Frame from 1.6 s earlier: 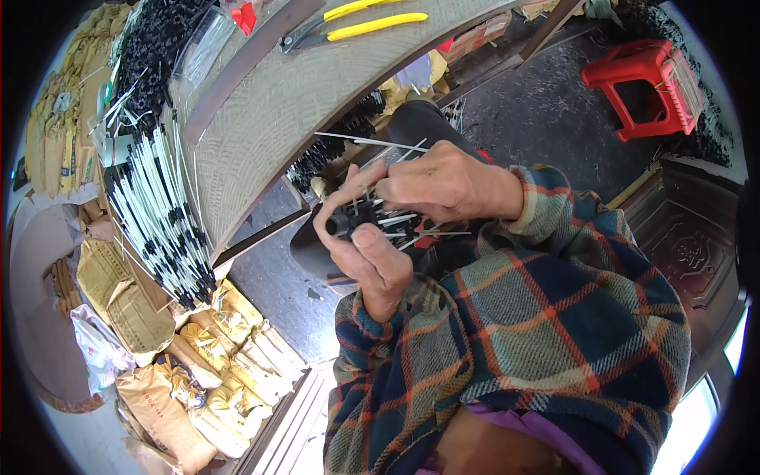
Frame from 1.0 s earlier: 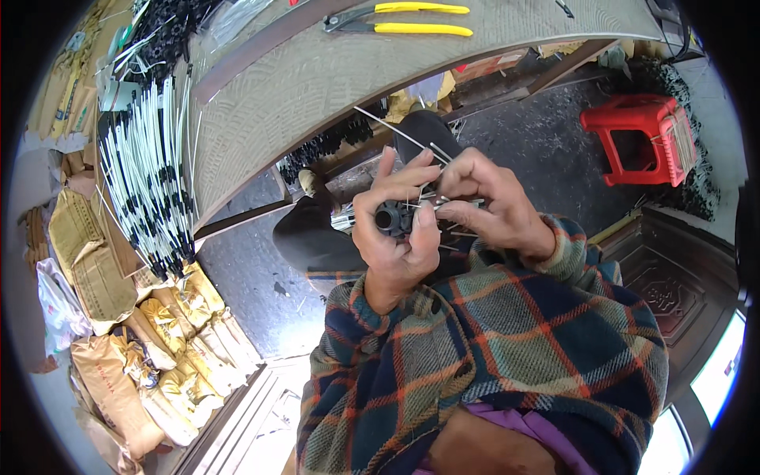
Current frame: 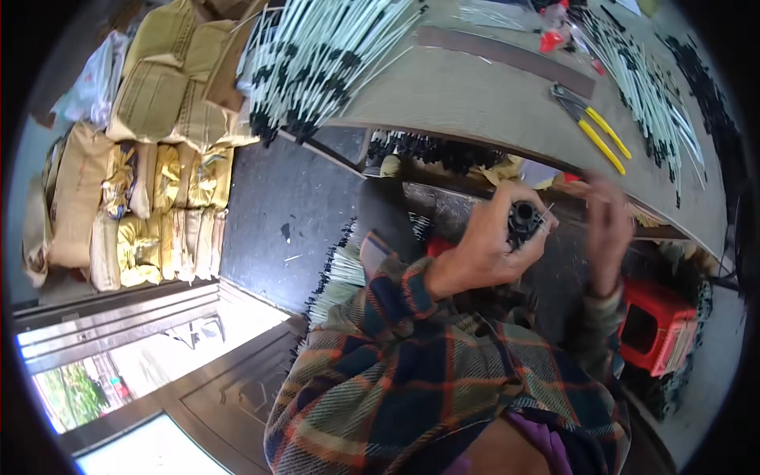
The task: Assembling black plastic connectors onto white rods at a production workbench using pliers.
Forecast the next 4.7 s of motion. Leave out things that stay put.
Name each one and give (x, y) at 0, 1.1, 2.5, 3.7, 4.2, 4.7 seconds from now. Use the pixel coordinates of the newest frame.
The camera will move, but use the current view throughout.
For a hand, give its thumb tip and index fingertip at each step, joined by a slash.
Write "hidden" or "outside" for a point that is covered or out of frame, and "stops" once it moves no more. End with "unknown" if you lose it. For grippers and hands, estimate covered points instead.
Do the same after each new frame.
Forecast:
yellow-handled pliers: (589, 123) (467, 232) (476, 286) (467, 253) (480, 218) (435, 211)
white rod assembly with black joints: (520, 226) (392, 245) (400, 275) (394, 255) (397, 242) (400, 257)
left hand: (538, 223)/(533, 202) (413, 238)/(393, 219) (429, 316)/(436, 257) (435, 285)/(423, 233) (437, 270)/(419, 196) (429, 254)/(408, 219)
right hand: (593, 194)/(592, 176) (505, 226)/(488, 199) (515, 316)/(490, 290) (510, 256)/(488, 232) (479, 243)/(473, 225) (414, 250)/(414, 236)

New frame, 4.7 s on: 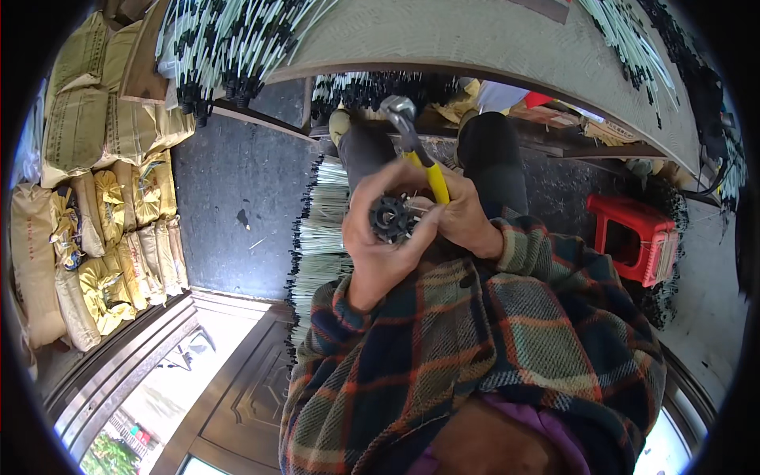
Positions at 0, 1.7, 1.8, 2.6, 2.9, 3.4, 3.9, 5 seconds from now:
yellow-handled pliers: (422, 157) (489, 234) (497, 238) (478, 218) (478, 196) (474, 185) (500, 189) (523, 183)
white rod assembly with black joints: (395, 218) (385, 242) (389, 242) (392, 236) (393, 226) (392, 209) (394, 216) (418, 221)
left hand: (432, 208)/(400, 172) (430, 284)/(416, 211) (431, 287)/(419, 212) (441, 272)/(426, 207) (449, 250)/(422, 191) (442, 224)/(417, 179) (431, 235)/(409, 186) (422, 261)/(417, 179)
right hand: (407, 207)/(403, 190) (509, 244)/(490, 205) (518, 251)/(488, 216) (522, 243)/(489, 202) (532, 196)/(507, 169) (510, 186)/(510, 167) (507, 210)/(509, 184) (539, 197)/(535, 177)

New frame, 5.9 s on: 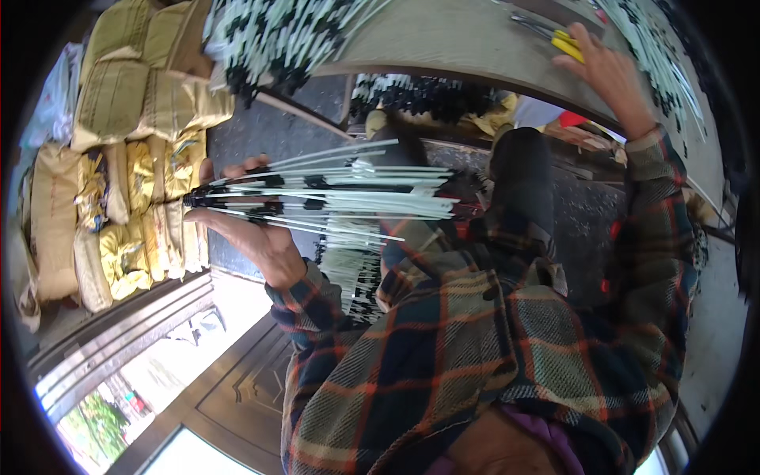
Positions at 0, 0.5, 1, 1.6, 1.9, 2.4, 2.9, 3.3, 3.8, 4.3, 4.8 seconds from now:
white rod assembly with black joints: (327, 194) (415, 232) (454, 223) (468, 234) (455, 258) (449, 251) (452, 253) (457, 233) (428, 229) (429, 244) (436, 246)
left hand: (188, 221)/(219, 161) (339, 189)/(359, 171) (406, 198)/(416, 171) (433, 222)/(426, 222) (379, 179)/(382, 184) (441, 225)/(442, 198) (444, 229)/(441, 204) (453, 229)/(448, 225) (398, 205)/(416, 212) (410, 227)/(424, 242) (441, 261)/(431, 251)
right hand: (564, 60)/(574, 31) (423, 226)/(399, 198) (466, 236)/(452, 212) (491, 235)/(495, 231) (511, 301)/(519, 284) (472, 242)/(475, 242) (467, 240)/(472, 243) (457, 207)/(471, 212) (424, 214)/(437, 197) (442, 256)/(438, 227) (457, 240)/(458, 215)

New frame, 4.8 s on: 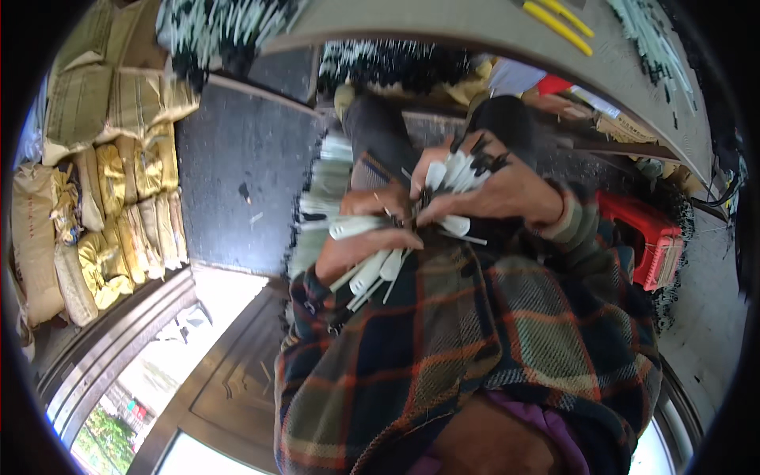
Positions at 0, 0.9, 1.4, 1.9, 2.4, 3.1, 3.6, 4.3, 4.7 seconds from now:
white rod assembly with black joints: (406, 223) (367, 212) (409, 223) (438, 235) (436, 231) (447, 229) (435, 236) (437, 246) (437, 246)
black plastic hub connector: hidden outside outside (458, 225) (449, 215) (452, 211) (443, 221) stops
left hand: (414, 239)/(403, 229) (356, 224)/(357, 206) (396, 234)/(407, 209) (444, 246)/(447, 216) (445, 240)/(453, 210) (447, 234)/(434, 211) (440, 246)/(425, 226) (439, 253)/(429, 214) (434, 250)/(428, 215)
right hand: (428, 215)/(429, 188) outside outside (465, 201)/(445, 198) (469, 228)/(454, 176) (465, 202)/(459, 204) (456, 215)/(449, 213) (461, 227)/(450, 219) (459, 244)/(450, 211)

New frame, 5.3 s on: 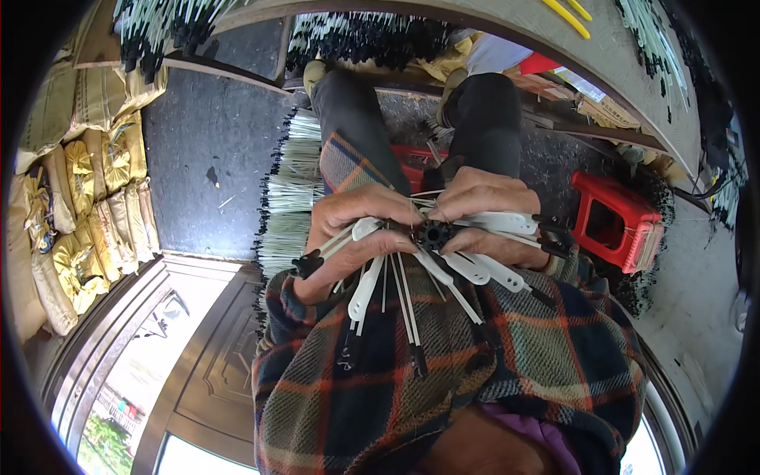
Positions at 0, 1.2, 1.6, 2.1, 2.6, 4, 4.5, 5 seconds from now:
yellow-handled pliers: (566, 12) (566, 12) (566, 12) (566, 12) (566, 12) (566, 12) outside (551, 156)
white rod assembly with black joints: (422, 249) (391, 208) (360, 164) (405, 202) (390, 217) (370, 185) (406, 171) (401, 203)
black plastic hub connector: (433, 235) (394, 196) (365, 158) (416, 197) (395, 213) (370, 194) (403, 180) (398, 207)
left hand: (410, 245)/(416, 215) (364, 158)/(363, 127) (363, 211)/(313, 165) (411, 217)/(406, 166) (415, 238)/(393, 171) (395, 186)/(378, 171) (439, 188)/(430, 164) (442, 222)/(435, 178)
right hand: (446, 253)/(442, 215) (421, 221)/(409, 176) (369, 179)/(378, 138) (420, 220)/(426, 177) (474, 230)/(439, 188) (443, 132)/(448, 126) (552, 4)/(570, 3) (542, 121)/(541, 113)

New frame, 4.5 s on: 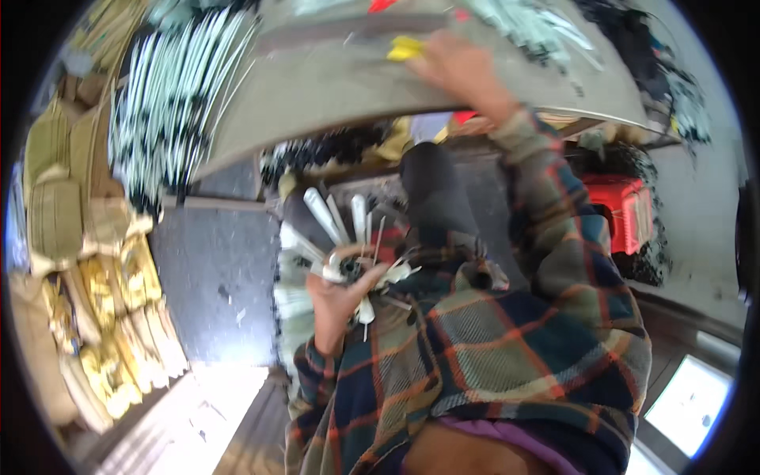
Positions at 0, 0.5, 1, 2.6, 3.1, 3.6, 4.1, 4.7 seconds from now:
yellow-handled pliers: (413, 50) (402, 223) (375, 241) (402, 293) (383, 272) (378, 275) (376, 302) (399, 283)
white rod assembly with black joints: (350, 261) (351, 286) (346, 278) (361, 305) (360, 295) (358, 292) (353, 291) (367, 294)
black plastic hub connector: (350, 268) (350, 290) (348, 282) (363, 305) (362, 294) (362, 290) (354, 292) (367, 297)
left hand: (381, 265)/(366, 250) (386, 291)/(369, 260) (382, 284)/(363, 259) (390, 324)/(383, 272) (396, 310)/(372, 268) (391, 305)/(369, 266) (378, 326)/(369, 278) (396, 319)/(380, 276)
right hand: (417, 67)/(433, 55) (433, 180)/(421, 179) (406, 213)/(402, 213) (459, 290)/(433, 282) (439, 257)/(420, 243) (425, 272)/(413, 251) (435, 293)/(458, 301) (465, 271)/(450, 254)

